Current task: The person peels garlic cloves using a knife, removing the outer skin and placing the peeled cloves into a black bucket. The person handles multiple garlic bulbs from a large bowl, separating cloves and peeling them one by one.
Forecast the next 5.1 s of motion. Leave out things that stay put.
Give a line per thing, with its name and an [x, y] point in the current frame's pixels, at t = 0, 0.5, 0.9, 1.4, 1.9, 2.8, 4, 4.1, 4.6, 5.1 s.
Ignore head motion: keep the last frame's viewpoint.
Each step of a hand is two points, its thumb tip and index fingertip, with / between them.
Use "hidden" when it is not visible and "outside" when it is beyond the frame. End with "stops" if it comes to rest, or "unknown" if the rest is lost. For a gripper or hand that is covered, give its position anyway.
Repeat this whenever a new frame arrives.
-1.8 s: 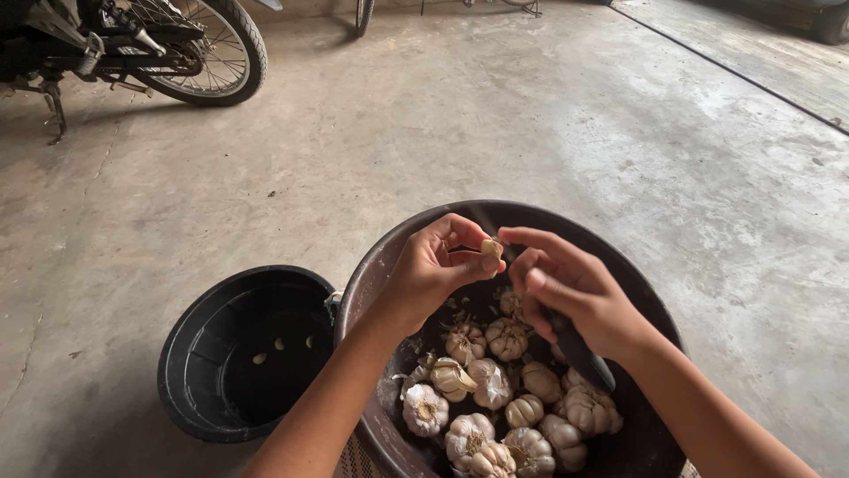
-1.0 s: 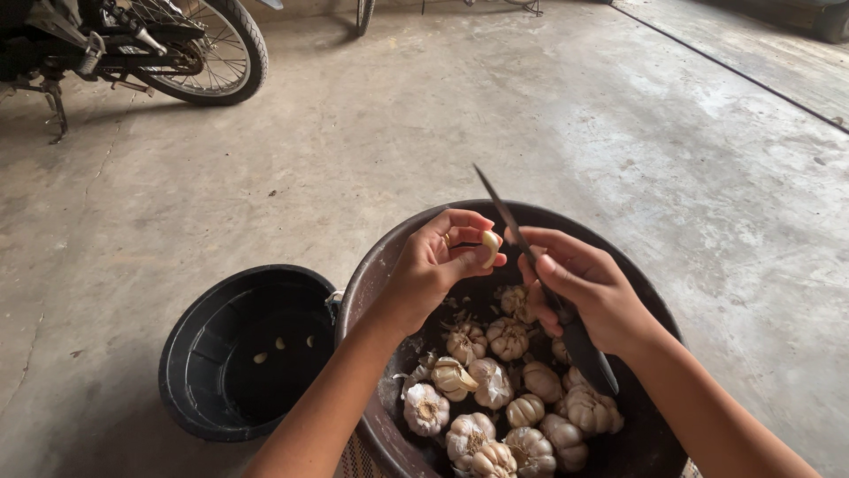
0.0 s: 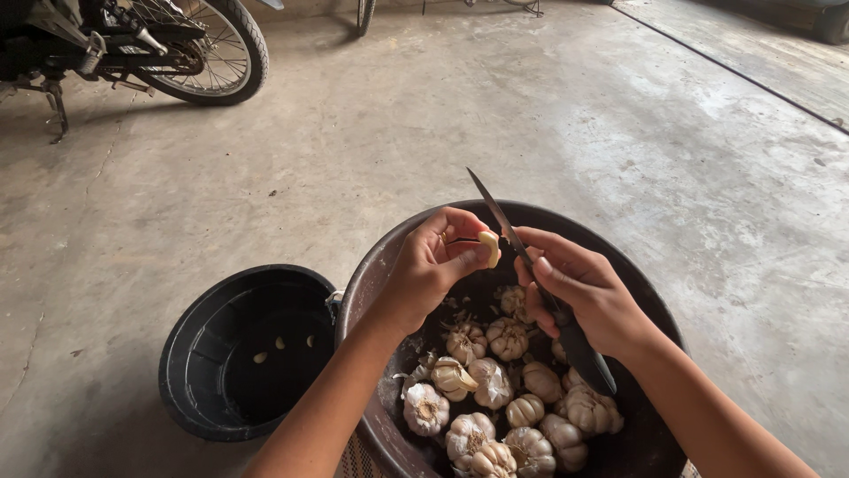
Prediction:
left hand: [490, 249]/[483, 233] [489, 249]/[476, 238] [488, 247]/[476, 235] [498, 258]/[486, 229] [497, 264]/[495, 237] [495, 266]/[490, 240] [495, 258]/[494, 232] [495, 259]/[491, 234] [498, 263]/[490, 240] [500, 263]/[493, 241]
right hand: [536, 262]/[507, 231] [527, 268]/[496, 238] [524, 272]/[496, 236] [521, 283]/[501, 234] [528, 268]/[504, 235] [531, 276]/[505, 234] [546, 252]/[522, 220] [543, 263]/[522, 218] [525, 275]/[500, 235] [532, 263]/[506, 233]

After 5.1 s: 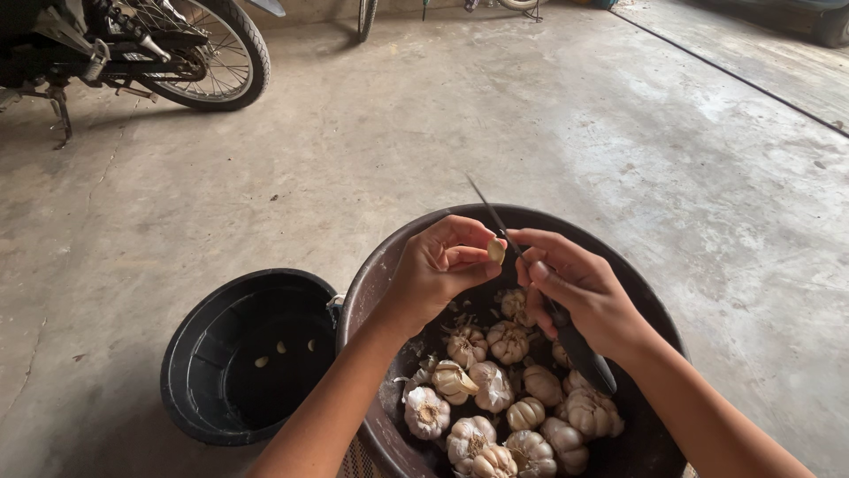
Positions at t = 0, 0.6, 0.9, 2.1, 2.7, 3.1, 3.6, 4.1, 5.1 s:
left hand: [500, 266]/[493, 244] [496, 264]/[492, 242] [495, 265]/[489, 244] [495, 258]/[487, 240] [491, 259]/[483, 239] [494, 259]/[495, 236] [493, 258]/[496, 241] [496, 257]/[495, 240] [362, 232]/[365, 251]
right hand: [531, 266]/[505, 236] [523, 281]/[500, 242] [526, 276]/[500, 239] [524, 281]/[501, 242] [530, 271]/[501, 239] [541, 256]/[515, 231] [530, 274]/[504, 242] [534, 264]/[505, 239] [544, 259]/[530, 232]

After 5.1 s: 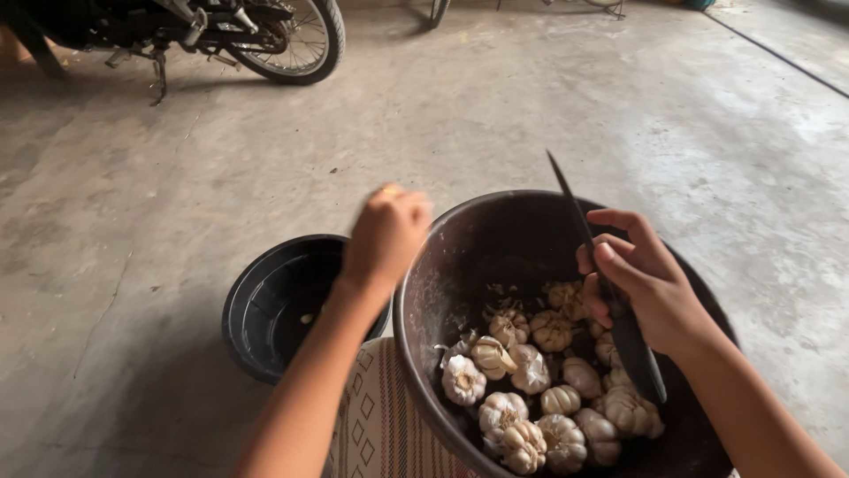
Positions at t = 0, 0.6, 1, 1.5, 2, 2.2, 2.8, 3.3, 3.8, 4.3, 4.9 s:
garlic bulb: [508, 328] [508, 328] [508, 328] [510, 328] [511, 328] [514, 330] [552, 269] [556, 269] [557, 269] [557, 271] [539, 253]
left hand: [418, 203]/[418, 221] [512, 260]/[513, 257] [474, 359]/[472, 333] [486, 381]/[493, 356] [506, 337]/[508, 307] [505, 347]/[505, 327] [543, 276]/[558, 258] [573, 316]/[561, 265] [573, 312]/[560, 265] [571, 316]/[562, 267] [560, 285]/[557, 251]
right hand: [599, 248]/[586, 221] [605, 236]/[597, 218] [605, 234]/[599, 229] [602, 231]/[596, 222] [603, 231]/[597, 222] [608, 227]/[593, 219] [567, 270]/[563, 268] [551, 289]/[568, 282] [556, 289]/[572, 280] [561, 290]/[575, 283] [581, 266]/[565, 258]

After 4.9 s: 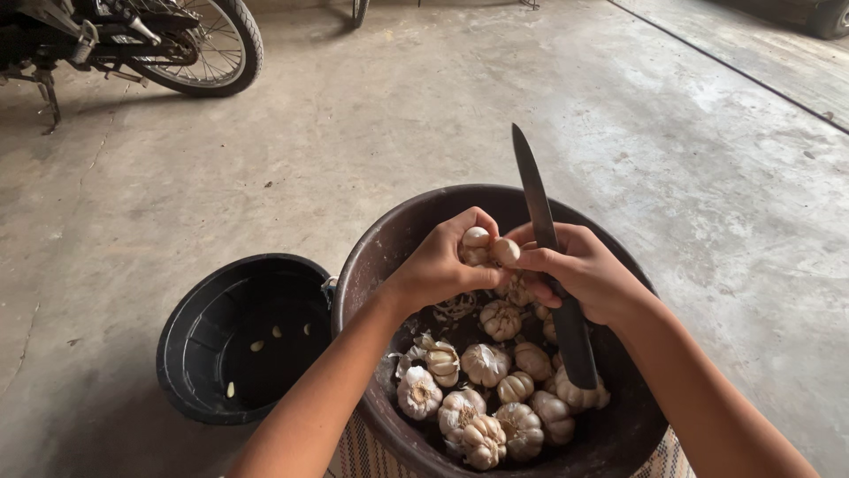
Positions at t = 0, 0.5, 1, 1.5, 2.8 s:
black-handled knife: [550, 258] [555, 260] [553, 271] [535, 276] [553, 261]
garlic bulb: [478, 248] [480, 267] [475, 282] [471, 299] [471, 299]
garlic clove with papery skin: [505, 251] [518, 243] [515, 243] [495, 229] [481, 221]
left hand: [503, 276]/[497, 243] [501, 246]/[494, 257] [511, 269]/[519, 232] [495, 233]/[500, 221] [475, 223]/[475, 211]
right hand: [520, 255]/[506, 249] [525, 229]/[515, 247] [529, 224]/[516, 237] [521, 242]/[501, 217] [547, 229]/[524, 201]

